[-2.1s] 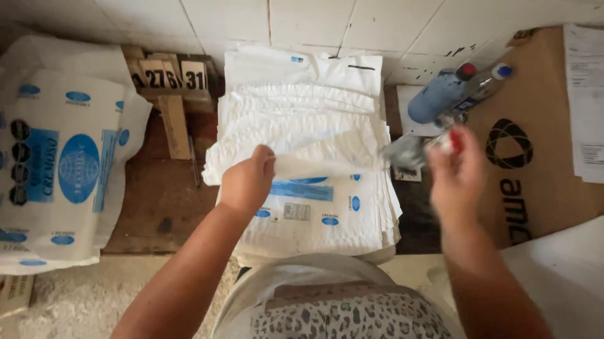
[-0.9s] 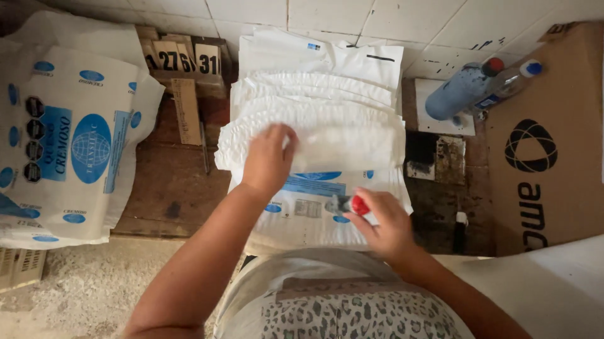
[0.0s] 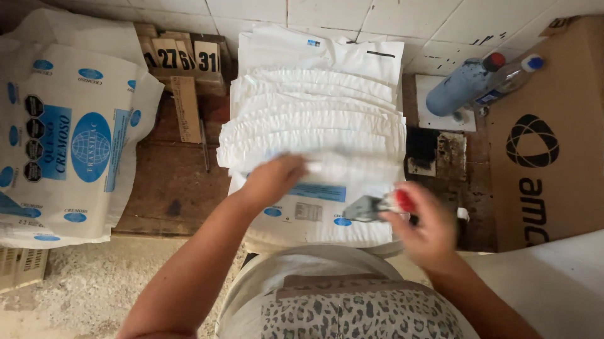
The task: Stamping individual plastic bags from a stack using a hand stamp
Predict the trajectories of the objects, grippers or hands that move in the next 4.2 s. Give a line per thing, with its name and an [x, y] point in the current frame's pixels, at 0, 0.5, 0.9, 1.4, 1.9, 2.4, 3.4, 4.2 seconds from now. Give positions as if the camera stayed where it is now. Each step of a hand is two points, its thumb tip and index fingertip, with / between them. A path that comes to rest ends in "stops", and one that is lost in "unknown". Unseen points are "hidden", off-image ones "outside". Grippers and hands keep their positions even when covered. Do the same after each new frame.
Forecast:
metal hand stamp with red knob: [377, 206] [361, 179] [411, 186] [412, 217] [341, 202] [446, 146] [455, 146] [383, 181]
left hand: [306, 172]/[306, 165] [284, 229]/[307, 207] [291, 235]/[308, 206] [304, 209]/[303, 213] [304, 135]/[299, 129] [281, 239]/[295, 215] [296, 167]/[286, 171] [273, 226]/[279, 225]
right hand: [382, 217]/[398, 189] [366, 180]/[377, 155] [422, 192]/[441, 166] [424, 228]/[437, 202] [336, 208]/[344, 189] [458, 148]/[480, 130] [473, 149]/[495, 131] [396, 182]/[409, 163]

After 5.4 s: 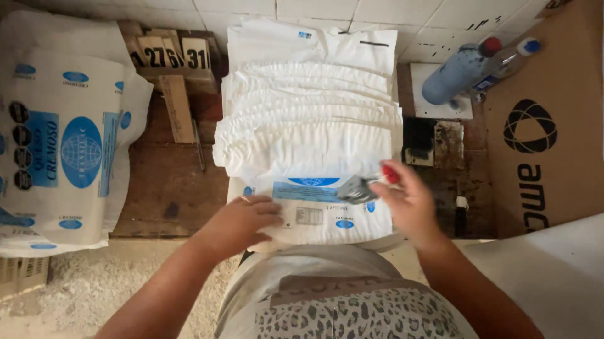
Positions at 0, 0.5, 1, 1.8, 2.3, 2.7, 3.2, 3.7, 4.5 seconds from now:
metal hand stamp with red knob: [366, 185] [407, 204] [354, 175] [434, 134] [452, 131] [407, 192] [348, 178] [415, 179] [344, 183]
stack of white plastic bags with blue print: [310, 175] [310, 175] [311, 167] stops
left hand: [267, 240]/[278, 222] [269, 172]/[267, 169] [301, 216]/[313, 188] [280, 220]/[288, 206] [282, 203]/[278, 204] [284, 176]/[278, 171] [309, 215]/[315, 198] [290, 219]/[291, 209] [295, 142]/[301, 132]
right hand: [374, 189]/[388, 162] [420, 213]/[442, 184] [352, 176]/[361, 151] [434, 134]/[449, 116] [466, 133]/[489, 116] [423, 201]/[443, 172] [347, 182]/[354, 160] [429, 185]/[447, 160] [341, 190]/[347, 171]

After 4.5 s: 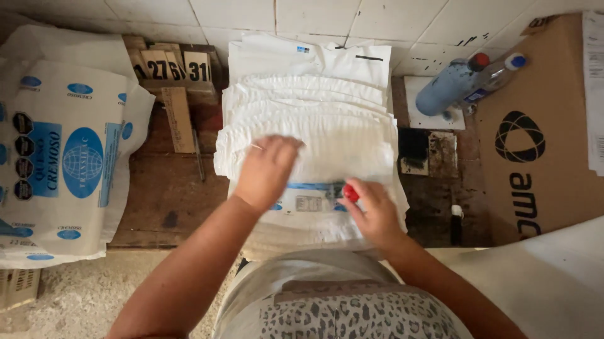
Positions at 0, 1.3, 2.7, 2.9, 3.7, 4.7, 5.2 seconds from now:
metal hand stamp with red knob: [343, 193] [342, 175] [434, 135] [437, 141] [413, 156] [395, 168] [348, 178]
left hand: [295, 153]/[300, 143] [291, 141]/[293, 139] [305, 168]/[300, 163] [302, 151]/[296, 148] [300, 193]/[302, 190] [308, 192]/[307, 190] [328, 199]/[332, 184]
right hand: [340, 200]/[346, 181] [338, 182]/[345, 161] [433, 139]/[452, 119] [440, 142]/[459, 125] [429, 155]/[447, 133] [411, 164]/[421, 142] [347, 183]/[352, 161]

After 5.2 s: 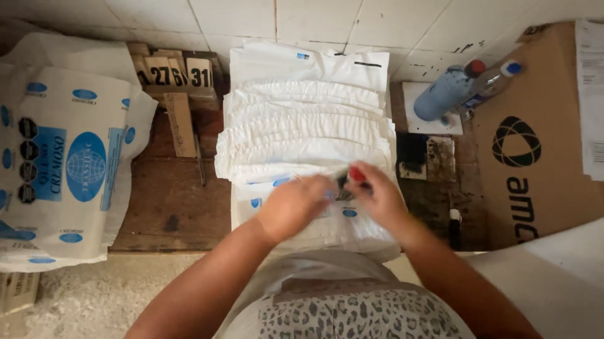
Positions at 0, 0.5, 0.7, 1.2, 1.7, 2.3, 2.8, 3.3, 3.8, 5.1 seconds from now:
metal hand stamp with red knob: [347, 182] [402, 168] [392, 192] [358, 179] [435, 149] [429, 140] [350, 206] [389, 176] [350, 201] [429, 142]
left hand: [328, 203]/[331, 188] [306, 212]/[304, 209] [304, 190]/[302, 187] [310, 246]/[325, 226] [290, 237]/[298, 237] [298, 215]/[289, 205] [306, 196]/[307, 189] [279, 225]/[279, 223] [278, 174]/[279, 177] [289, 175]/[284, 174]
right hand: [346, 187]/[351, 165] [419, 164]/[429, 143] [409, 196]/[420, 172] [364, 178]/[372, 155] [436, 152]/[450, 134] [432, 141]/[446, 123] [347, 214]/[353, 193] [403, 170]/[410, 153] [345, 210]/[354, 190] [427, 144]/[442, 127]

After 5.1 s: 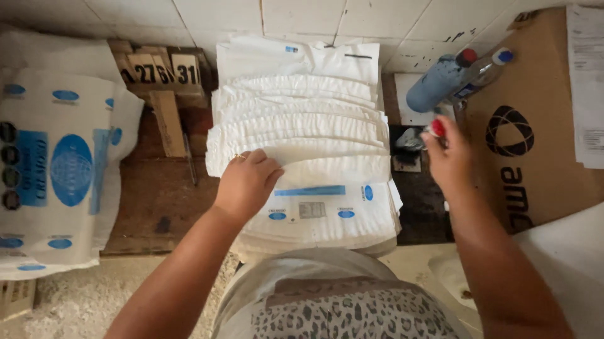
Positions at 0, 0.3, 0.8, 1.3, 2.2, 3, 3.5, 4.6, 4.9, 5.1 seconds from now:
metal hand stamp with red knob: [420, 136] [362, 184] [380, 166] [358, 206] [395, 201] [406, 174] [343, 209] [417, 141] [425, 133] [434, 159]
left hand: [280, 172]/[275, 172] [271, 149]/[269, 143] [288, 223]/[286, 217] [285, 192]/[285, 193] [290, 213]/[290, 208] [281, 225]/[288, 218] [278, 152]/[276, 150] [281, 222]/[277, 212] [285, 202]/[274, 208] [277, 172]/[275, 180]
right hand: [418, 138]/[433, 120] [365, 191]/[373, 169] [393, 169]/[404, 143] [359, 213]/[369, 188] [415, 206]/[428, 184] [423, 177]/[432, 151] [342, 221]/[347, 201] [417, 142]/[430, 123] [430, 136]/[447, 117] [456, 160]/[475, 135]

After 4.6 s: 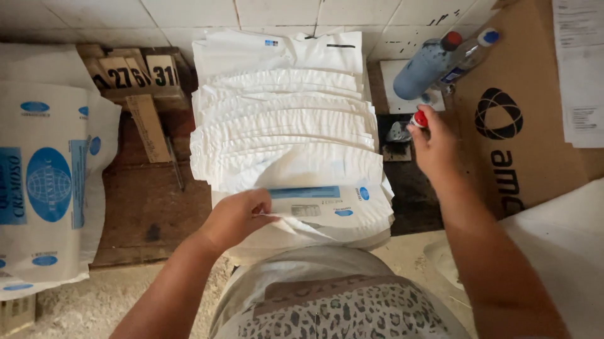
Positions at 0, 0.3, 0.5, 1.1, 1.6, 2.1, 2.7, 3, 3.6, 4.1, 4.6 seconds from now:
metal hand stamp with red knob: [407, 127] [414, 119] [423, 146] [358, 177] [397, 207] [345, 182] [384, 204] [333, 181] [422, 118] [408, 124] [387, 148]
stack of white plastic bags with blue print: [294, 177] [295, 177] [294, 176] [294, 180] [293, 178] [294, 178] [293, 175] [293, 167] stops
left hand: [273, 220]/[268, 210] [275, 201]/[265, 207] [265, 170]/[265, 178] [257, 239]/[263, 240] [255, 187]/[246, 190] [264, 255]/[276, 233] [258, 193]/[248, 187] [249, 133]/[235, 135] [294, 211]/[296, 200] [280, 197]/[280, 192] [276, 166]/[273, 169]
right hand: [408, 128]/[419, 108] [419, 121]/[436, 101] [446, 146]/[464, 118] [366, 182]/[377, 157] [418, 211]/[424, 186] [348, 182]/[354, 159] [394, 212]/[410, 183] [332, 187]/[339, 168] [430, 115]/[445, 95] [410, 126]/[421, 106] [401, 144]/[411, 122]

